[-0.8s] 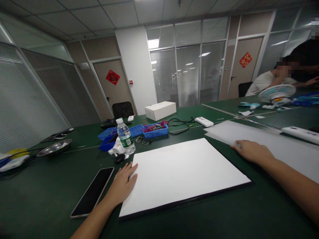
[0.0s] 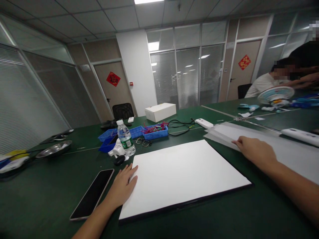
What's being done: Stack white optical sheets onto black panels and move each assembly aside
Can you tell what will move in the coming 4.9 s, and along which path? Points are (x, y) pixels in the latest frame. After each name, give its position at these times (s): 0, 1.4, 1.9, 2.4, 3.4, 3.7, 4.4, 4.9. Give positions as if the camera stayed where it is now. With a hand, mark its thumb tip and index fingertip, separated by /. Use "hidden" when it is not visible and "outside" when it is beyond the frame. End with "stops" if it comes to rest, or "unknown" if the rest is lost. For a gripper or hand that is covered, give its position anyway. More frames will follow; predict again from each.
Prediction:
translucent optical sheet: (269, 147) (185, 171) (180, 174) (178, 175) hidden hidden hidden hidden
translucent optical sheet: hidden (260, 146) (260, 146) (264, 147) (187, 168) (185, 171) (179, 175) (178, 175)
translucent optical sheet: hidden hidden hidden hidden (259, 147) (259, 147) (259, 147) (267, 147)
left hand: (136, 176)/(137, 166) (136, 177)/(136, 165) (131, 180)/(137, 166) (135, 179)/(136, 167) (135, 178)/(136, 167) (134, 174)/(136, 167) (133, 179)/(136, 166) (135, 178)/(134, 167)
right hand: (235, 141)/(240, 145) (193, 200)/(185, 194) (212, 154)/(207, 148) (232, 147)/(235, 147) (194, 186)/(194, 186) (191, 195)/(189, 189) (209, 156)/(203, 147) (235, 146)/(238, 148)

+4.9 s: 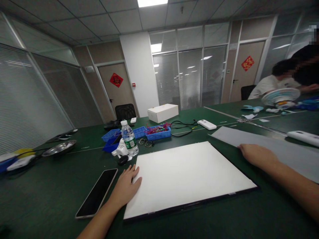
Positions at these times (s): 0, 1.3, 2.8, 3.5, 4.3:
translucent optical sheet: (273, 149) (190, 171) (185, 171) (186, 171) (187, 161)
left hand: (140, 178)/(139, 167) (142, 174)/(140, 166) (145, 177)/(144, 166) (144, 179)/(145, 167) (145, 179)/(146, 165)
right hand: (239, 147)/(243, 150) (201, 203)/(188, 195) (199, 212)/(182, 191) (195, 204)/(189, 196) (214, 184)/(205, 181)

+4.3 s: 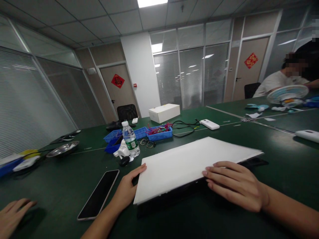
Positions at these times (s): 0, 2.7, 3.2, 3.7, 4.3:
black display panel: hidden hidden hidden (215, 183) (194, 175)
translucent optical sheet: hidden hidden hidden (273, 146) (264, 143)
left hand: (145, 182)/(147, 167) (141, 177)/(142, 168) (139, 177)/(140, 168) (136, 168)/(140, 166) (144, 178)/(148, 169)

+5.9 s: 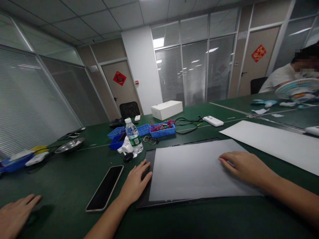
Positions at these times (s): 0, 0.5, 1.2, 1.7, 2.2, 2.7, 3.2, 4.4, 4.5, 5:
translucent optical sheet: (204, 170) (199, 171) (196, 171) (196, 171) hidden hidden hidden hidden hidden hidden
translucent optical sheet: (279, 144) (279, 144) (286, 145) (222, 168) (202, 171) (198, 170) (197, 170) hidden hidden hidden
translucent optical sheet: hidden hidden hidden (286, 144) (286, 144) (286, 144) (283, 144) (212, 167) (211, 168) (204, 169)
right hand: (222, 161)/(219, 159) (229, 153)/(223, 144) (253, 142)/(256, 145) (211, 189)/(205, 187) (213, 201)/(194, 188) (216, 187)/(203, 174) (253, 145)/(257, 142) (213, 188)/(202, 178) (215, 183)/(203, 172) (218, 164)/(217, 163)

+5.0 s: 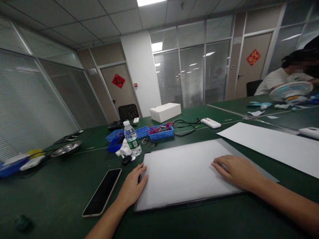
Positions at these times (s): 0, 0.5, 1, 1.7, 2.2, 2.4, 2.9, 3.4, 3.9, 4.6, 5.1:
translucent optical sheet: (200, 171) (195, 173) (193, 174) (193, 174) hidden hidden hidden hidden hidden hidden hidden
opaque white sheet: (278, 146) (278, 146) (278, 147) (250, 154) (212, 165) (210, 167) (207, 171) (197, 172) (198, 171) (199, 171) (197, 170)
right hand: (214, 166)/(214, 165) (217, 164)/(212, 159) (246, 147)/(250, 148) (231, 159)/(229, 159) (211, 190)/(200, 187) (212, 194)/(201, 190) (217, 173)/(206, 168) (214, 178)/(206, 175) (220, 207)/(202, 187) (215, 199)/(203, 196) (215, 201)/(198, 183)

